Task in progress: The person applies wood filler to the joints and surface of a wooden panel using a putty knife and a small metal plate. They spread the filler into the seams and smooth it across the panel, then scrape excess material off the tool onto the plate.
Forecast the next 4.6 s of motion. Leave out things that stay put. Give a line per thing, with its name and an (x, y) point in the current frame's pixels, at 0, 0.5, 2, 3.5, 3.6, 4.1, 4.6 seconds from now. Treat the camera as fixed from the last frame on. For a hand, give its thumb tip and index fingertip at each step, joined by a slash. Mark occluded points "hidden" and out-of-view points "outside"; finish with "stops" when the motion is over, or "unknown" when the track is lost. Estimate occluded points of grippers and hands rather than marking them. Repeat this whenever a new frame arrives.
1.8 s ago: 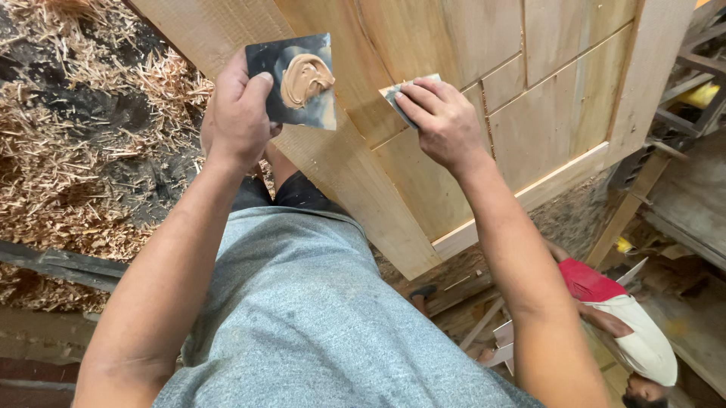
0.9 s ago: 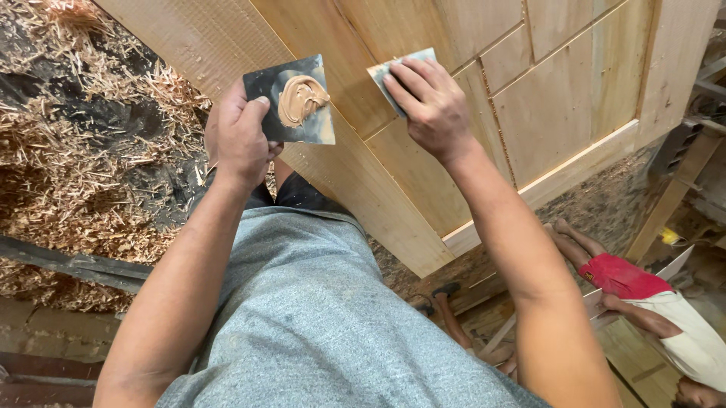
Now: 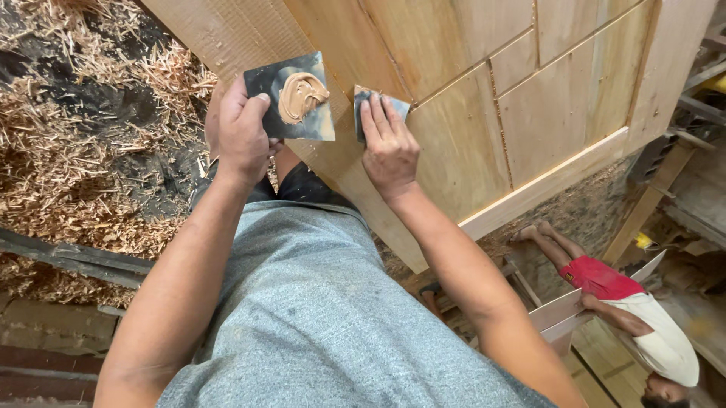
metal plate with a blob of wood filler: (292, 99) (286, 95) (308, 39) (416, 70) (438, 49) (489, 12) outside
flat metal putty scraper: (379, 113) (368, 105) outside (473, 111) (502, 104) (544, 49) (519, 3)
left hand: (264, 94)/(275, 79) (257, 94)/(271, 76) (275, 34)/(289, 20) (402, 53)/(416, 44) (426, 27)/(445, 18) outside outside
right hand: (380, 129)/(371, 100) (382, 122)/(369, 90) outside (478, 120)/(474, 98) (509, 121)/(510, 95) (553, 68)/(552, 37) (544, 31)/(501, 7)

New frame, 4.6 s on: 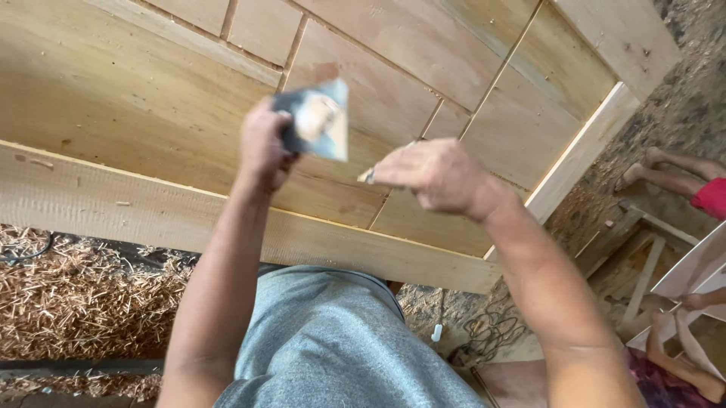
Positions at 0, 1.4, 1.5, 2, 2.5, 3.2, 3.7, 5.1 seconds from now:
metal plate with a blob of wood filler: (313, 119) (314, 137) (316, 139) (326, 138) (359, 140) (375, 148) (355, 148) (418, 132)
flat metal putty scraper: (381, 171) (414, 23) (427, 12) (447, 28) (490, 49) (496, 52) (465, 51) (523, 93)
left hand: (285, 116)/(295, 97) (290, 130)/(300, 118) (293, 134)/(303, 123) (305, 130)/(316, 120) (339, 134)/(350, 127) (359, 136)/(370, 128) (336, 139)/(347, 131) (403, 121)/(411, 115)
right hand: (410, 174)/(370, 183) (428, 35)/(415, 17) (431, 20)/(424, 1) (471, 34)/(456, 12) (501, 58)/(489, 40) (505, 62)/(495, 45) (473, 62)/(462, 46) (528, 91)/(520, 78)

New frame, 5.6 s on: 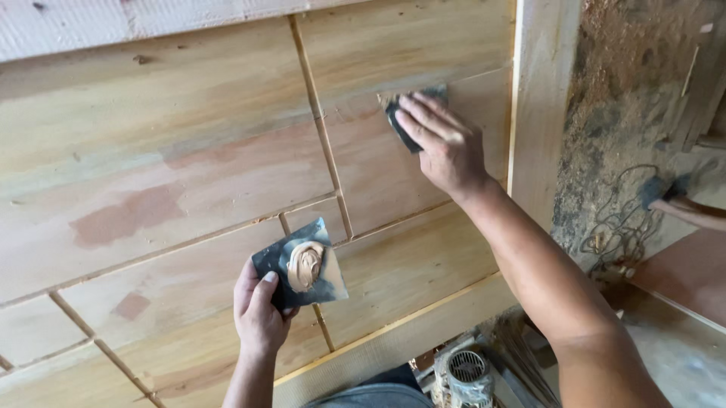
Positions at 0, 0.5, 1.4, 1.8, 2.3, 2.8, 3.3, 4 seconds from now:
metal plate with a blob of wood filler: (299, 267) (332, 248) (327, 273) (306, 285) (319, 281) (314, 310) (322, 323) (354, 308)
flat metal putty scraper: (412, 116) (457, 101) (385, 91) (408, 132) (379, 157) (395, 224) (412, 222) (493, 148)
left hand: (269, 276)/(278, 257) (308, 256)/(317, 237) (299, 279)/(308, 261) (278, 294)/(284, 274) (294, 291)/(301, 271) (287, 321)/(295, 303) (295, 331)/(304, 311) (332, 314)/(340, 299)
right hand: (420, 120)/(403, 114) (472, 105)/(450, 101) (394, 117)/(387, 92) (413, 122)/(399, 119) (399, 158)/(387, 142) (401, 235)/(383, 222) (413, 220)/(407, 213) (498, 147)/(487, 136)

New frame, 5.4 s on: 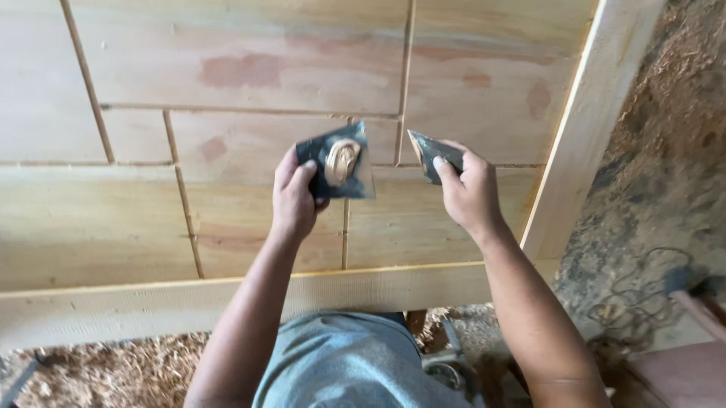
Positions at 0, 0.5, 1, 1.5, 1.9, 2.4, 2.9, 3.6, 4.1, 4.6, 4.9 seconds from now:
metal plate with a blob of wood filler: (336, 162) (327, 162) (270, 104) (269, 91) (271, 95) (274, 91) (273, 86) (273, 87) (272, 89) (325, 104) (321, 108)
flat metal putty scraper: (436, 156) (356, 194) (374, 146) (414, 64) (413, 62) (428, 68) (429, 210) (422, 66) (420, 68) (369, 146) (394, 136)
left hand: (312, 166)/(322, 151) (305, 160)/(315, 146) (249, 118)/(254, 98) (251, 105)/(253, 82) (252, 106)/(254, 85) (252, 105)/(255, 82) (250, 103)/(253, 81) (251, 101)/(255, 80) (251, 101)/(256, 80) (303, 109)/(311, 95) (295, 108)/(306, 92)
right hand: (438, 158)/(434, 143) (382, 197)/(350, 189) (390, 150)/(379, 136) (415, 61)/(421, 54) (409, 57)/(413, 46) (429, 63)/(428, 50) (434, 209)/(431, 198) (425, 62)/(430, 58) (418, 56)/(421, 50) (370, 155)/(368, 129) (415, 144)/(388, 137)

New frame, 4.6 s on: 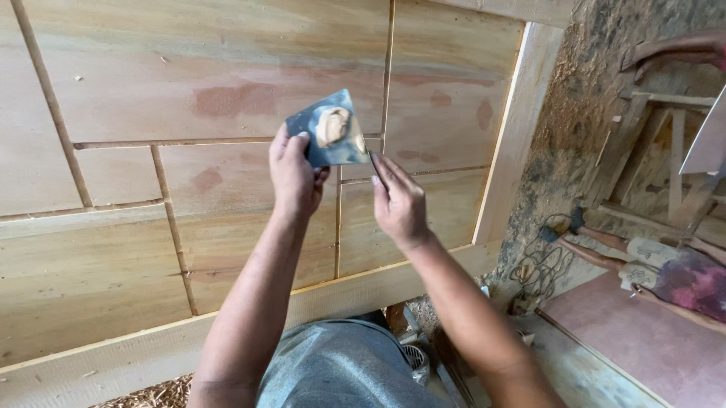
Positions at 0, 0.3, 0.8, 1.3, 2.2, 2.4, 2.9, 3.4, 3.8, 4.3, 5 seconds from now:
metal plate with a blob of wood filler: (326, 130) (325, 135) (289, 124) (278, 165) (267, 160) (265, 168) (281, 199) (276, 252) (294, 264) (309, 246) (341, 240)
flat metal putty scraper: (377, 168) (402, 160) (410, 116) (414, 62) (402, 59) (416, 84) (375, 167) (375, 212) (381, 203) (374, 214) (412, 203)
left hand: (304, 136)/(311, 122) (300, 136)/(309, 121) (266, 134)/(270, 118) (255, 175)/(259, 160) (245, 174)/(249, 157) (243, 181)/(246, 165) (260, 210)/(263, 191) (254, 265)/(257, 250) (274, 272)/(279, 258) (289, 254)/(294, 239) (324, 241)/(331, 229)
right hand: (377, 175)/(376, 153) (420, 164)/(398, 161) (414, 118)/(401, 123) (426, 81)/(405, 78) (415, 75)/(393, 76) (428, 87)/(428, 92) (389, 176)/(376, 160) (397, 215)/(374, 202) (386, 209)/(376, 200) (378, 214)/(365, 205) (416, 209)/(404, 199)

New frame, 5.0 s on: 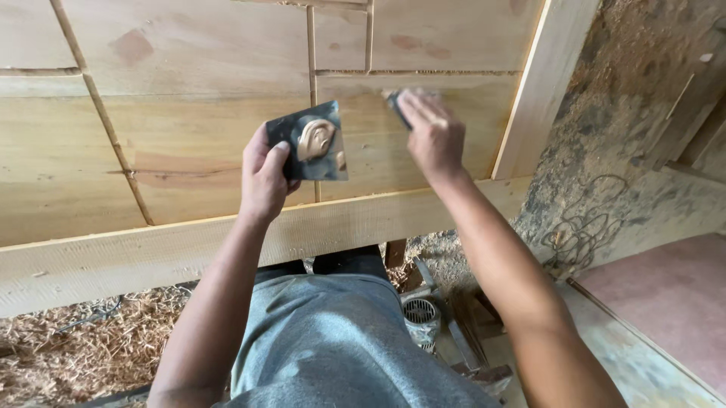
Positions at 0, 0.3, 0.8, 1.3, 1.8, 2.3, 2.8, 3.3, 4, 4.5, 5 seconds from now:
metal plate with a blob of wood filler: (307, 143) (351, 131) (319, 91) (344, 128) (370, 132) (352, 143) (296, 149) (306, 146) (265, 155) (280, 154) (374, 146)
flat metal putty scraper: (406, 105) (413, 147) (410, 100) (447, 104) (481, 108) (464, 93) (420, 98) (444, 93) (377, 104) (355, 107) (498, 103)
left hand: (284, 141)/(294, 127) (329, 124)/(341, 108) (295, 97)/(303, 79) (323, 128)/(332, 115) (352, 130)/(360, 119) (331, 143)/(339, 131) (274, 153)/(282, 138) (283, 151)/(288, 136) (243, 163)/(248, 150) (255, 161)/(261, 144) (353, 147)/(362, 136)
right hand: (413, 114)/(395, 99) (436, 139)/(406, 134) (420, 101)/(406, 93) (452, 106)/(440, 97) (485, 102)/(477, 95) (465, 110)/(466, 87) (436, 102)/(418, 87) (442, 110)/(446, 90) (384, 117)/(371, 99) (373, 122)/(363, 106) (506, 109)/(498, 97)

